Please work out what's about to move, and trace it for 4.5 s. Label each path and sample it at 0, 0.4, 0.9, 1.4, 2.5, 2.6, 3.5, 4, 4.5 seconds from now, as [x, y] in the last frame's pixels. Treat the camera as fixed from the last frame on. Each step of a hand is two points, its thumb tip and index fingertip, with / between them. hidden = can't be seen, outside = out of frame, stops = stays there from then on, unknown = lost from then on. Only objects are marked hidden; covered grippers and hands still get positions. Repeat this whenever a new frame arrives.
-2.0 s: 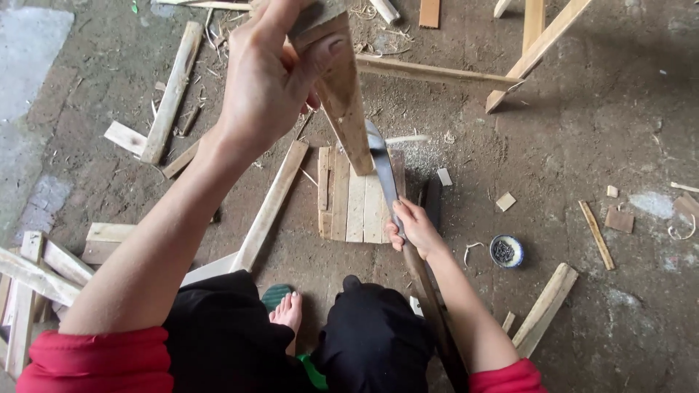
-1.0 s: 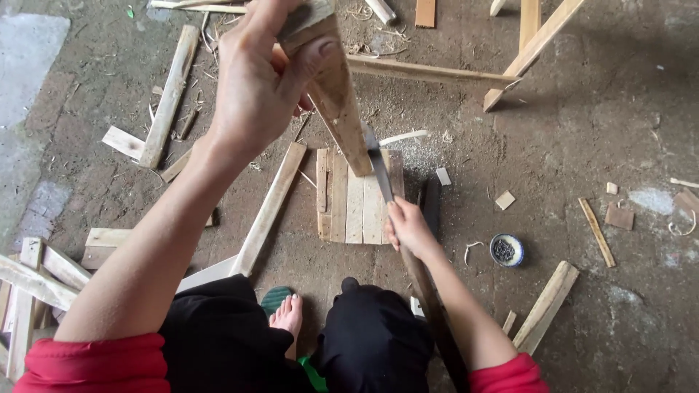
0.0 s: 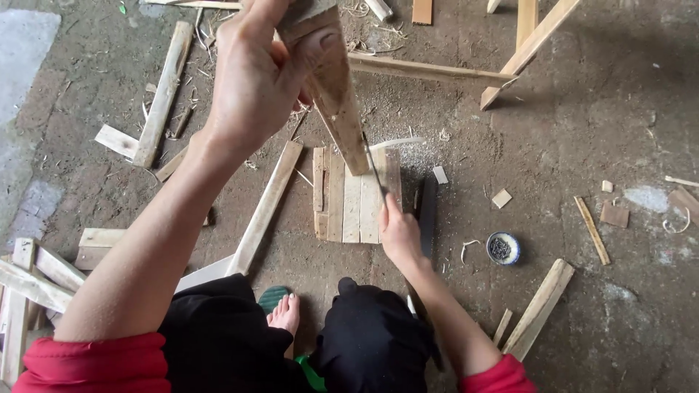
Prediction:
thick wooden plank: [332, 90] [332, 90] [333, 90] [322, 94] [367, 85] [360, 85] [342, 82] stops
long-handled curved machete: [391, 215] [399, 224] [393, 218] [396, 229] [392, 207] [392, 214] [395, 214] [396, 214] [394, 207]
left hand: [322, 35]/outside [323, 32]/outside [319, 30]/outside [308, 36]/[292, 13] [381, 25]/[373, 32] [365, 22]/[364, 9] [328, 29]/outside [331, 40]/outside [324, 36]/outside
right hand: [385, 207]/[384, 195] [391, 205]/[380, 210] [386, 209]/[386, 202] [387, 208]/[375, 200] [388, 201]/[392, 182] [386, 209]/[390, 194] [389, 202]/[393, 185] [391, 209]/[394, 193] [390, 206]/[392, 184]

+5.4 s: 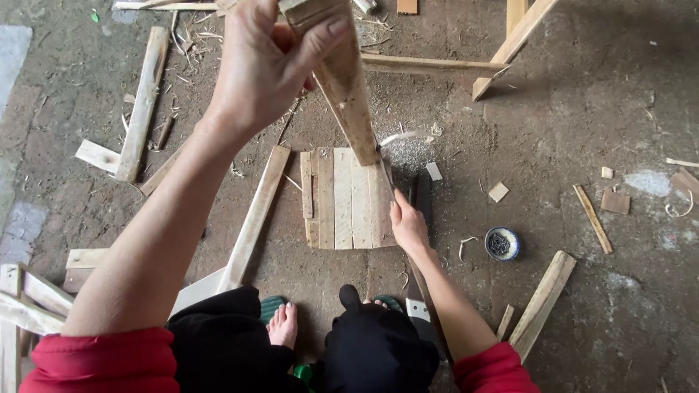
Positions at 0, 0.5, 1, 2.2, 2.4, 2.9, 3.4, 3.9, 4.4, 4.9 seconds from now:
thick wooden plank: [343, 85] [332, 84] [327, 82] [318, 85] [313, 90] [313, 92] [312, 90] [310, 93] [307, 93] [299, 93]
long-handled curved machete: [399, 210] [402, 202] [402, 195] [403, 196] [404, 197] stops
left hand: [335, 19]/[337, 1] [319, 40]/outside [306, 39]/outside [299, 46]/[286, 16] [289, 55]/[271, 19] [285, 60]/[267, 26] [276, 59]/[257, 23] [272, 64]/[251, 32] [268, 67]/[252, 45] [257, 69]/[241, 44]
right hand: [395, 205]/[398, 190] [396, 199]/[398, 185] [396, 191]/[396, 173] [395, 194]/[398, 179] [399, 195]/[400, 181] [400, 199]/[400, 185] [396, 198]/[396, 184] [399, 200]/[400, 185] stops

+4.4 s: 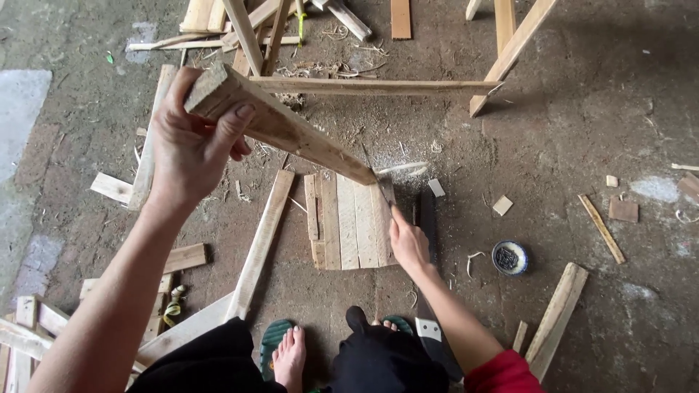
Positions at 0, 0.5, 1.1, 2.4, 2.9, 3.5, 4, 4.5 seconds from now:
thick wooden plank: [286, 129] [279, 130] [291, 126] [304, 116] [212, 123] [152, 128] [172, 173] [211, 170]
long-handled curved machete: [398, 221] [397, 223] [378, 229] [388, 236] [446, 315] [399, 387] stops
long curled wood shaving: [402, 166] [402, 166] [402, 166] [402, 166] [402, 166] [410, 189] [413, 164] [413, 164]
left hand: [246, 108]/[229, 89] [236, 111]/[219, 89] [259, 92]/[242, 55] [281, 58]/[267, 23] unknown
right hand: [392, 222]/[393, 206] [395, 220]/[395, 204] [377, 213]/[377, 187] [391, 223]/[398, 205] [444, 331]/[458, 305] [377, 210]/[359, 158] [393, 194]/[382, 187] [412, 198]/[403, 192]

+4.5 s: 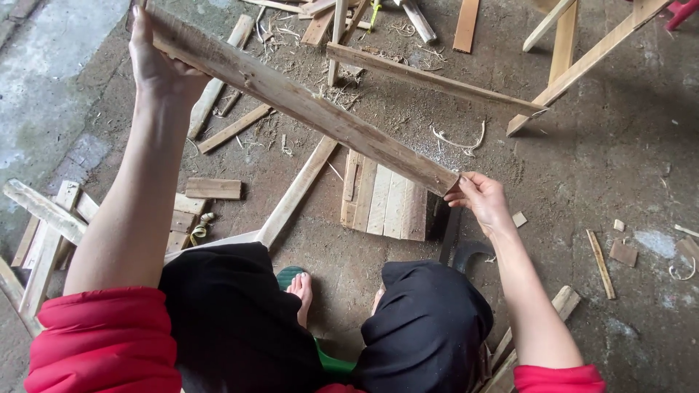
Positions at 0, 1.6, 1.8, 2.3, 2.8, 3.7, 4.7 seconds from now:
thick wooden plank: [306, 107] [334, 73] [382, 76] [401, 93] [402, 94] [401, 98] [394, 96]
long-handled curved machete: [465, 255] [465, 255] [465, 255] [465, 255] [465, 273] [467, 285] [481, 329]
left hand: [135, 9]/[165, 21] outside outside/[367, 21] [407, 31]/[411, 19] [400, 27]/[401, 15] [395, 31]/[396, 19] [389, 29]/[392, 13]
right hand: [461, 182]/[453, 176] [442, 188]/[442, 169] [415, 138]/[419, 111] [434, 171]/[435, 171] [431, 279]/[440, 280] [431, 307]/[440, 306] [467, 335]/[473, 342]

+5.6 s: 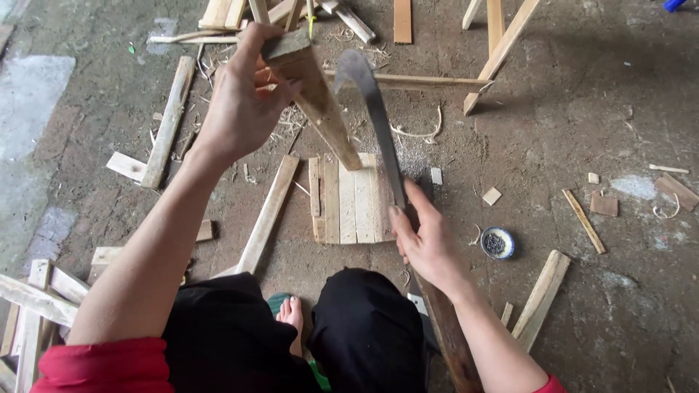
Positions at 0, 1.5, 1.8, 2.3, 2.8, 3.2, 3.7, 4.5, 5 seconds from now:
thick wooden plank: [319, 104] [331, 110] [332, 111] [334, 106] [335, 111] stops
long-handled curved machete: [402, 202] [387, 166] [383, 179] [392, 164] [417, 157] [412, 153] [375, 175] [379, 175] [381, 164]
left hand: [297, 81]/[287, 41] [307, 77]/[302, 60] [301, 75]/[299, 47] [310, 78]/[304, 49] [308, 75]/[302, 56] [309, 80]/[302, 53] [305, 80]/[300, 59] [309, 84]/[304, 58] [314, 82]/[308, 65]
right hand: [389, 214]/[390, 176] [386, 181]/[380, 151] [380, 194]/[373, 166] [387, 180]/[382, 174] [413, 169]/[410, 135] [412, 165]/[407, 151] [382, 190]/[382, 157] [381, 184]/[383, 154] [385, 174]/[383, 168]

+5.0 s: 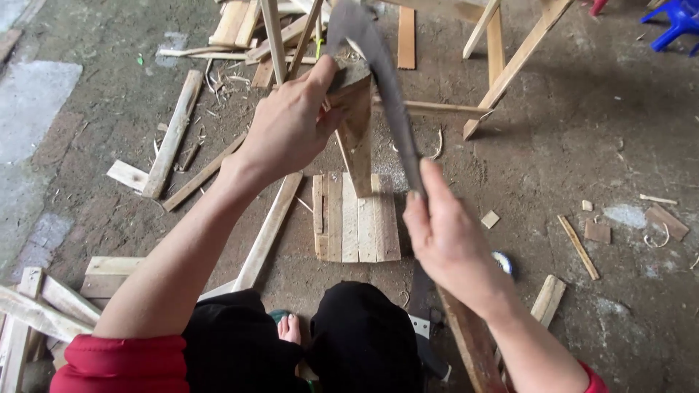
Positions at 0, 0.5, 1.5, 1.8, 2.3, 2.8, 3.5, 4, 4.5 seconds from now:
long-handled curved machete: [417, 188] [430, 175] [449, 184] [415, 195] [443, 179] [409, 206] [446, 185] [410, 205] [412, 206]
left hand: [335, 100]/[331, 85] [334, 97]/[327, 80] [338, 97]/[324, 84] [332, 100]/[329, 68] [335, 95]/[324, 83] [333, 101]/[326, 82] [328, 100]/[323, 85] [331, 97]/[323, 75] [339, 98]/[331, 81]
right hand: [402, 193]/[400, 187] [415, 173]/[411, 171] [434, 187]/[426, 183] [406, 204]/[396, 172] [426, 180]/[421, 155] [405, 216]/[401, 194] [431, 183]/[430, 175] [406, 215]/[405, 185] [409, 215]/[407, 187]

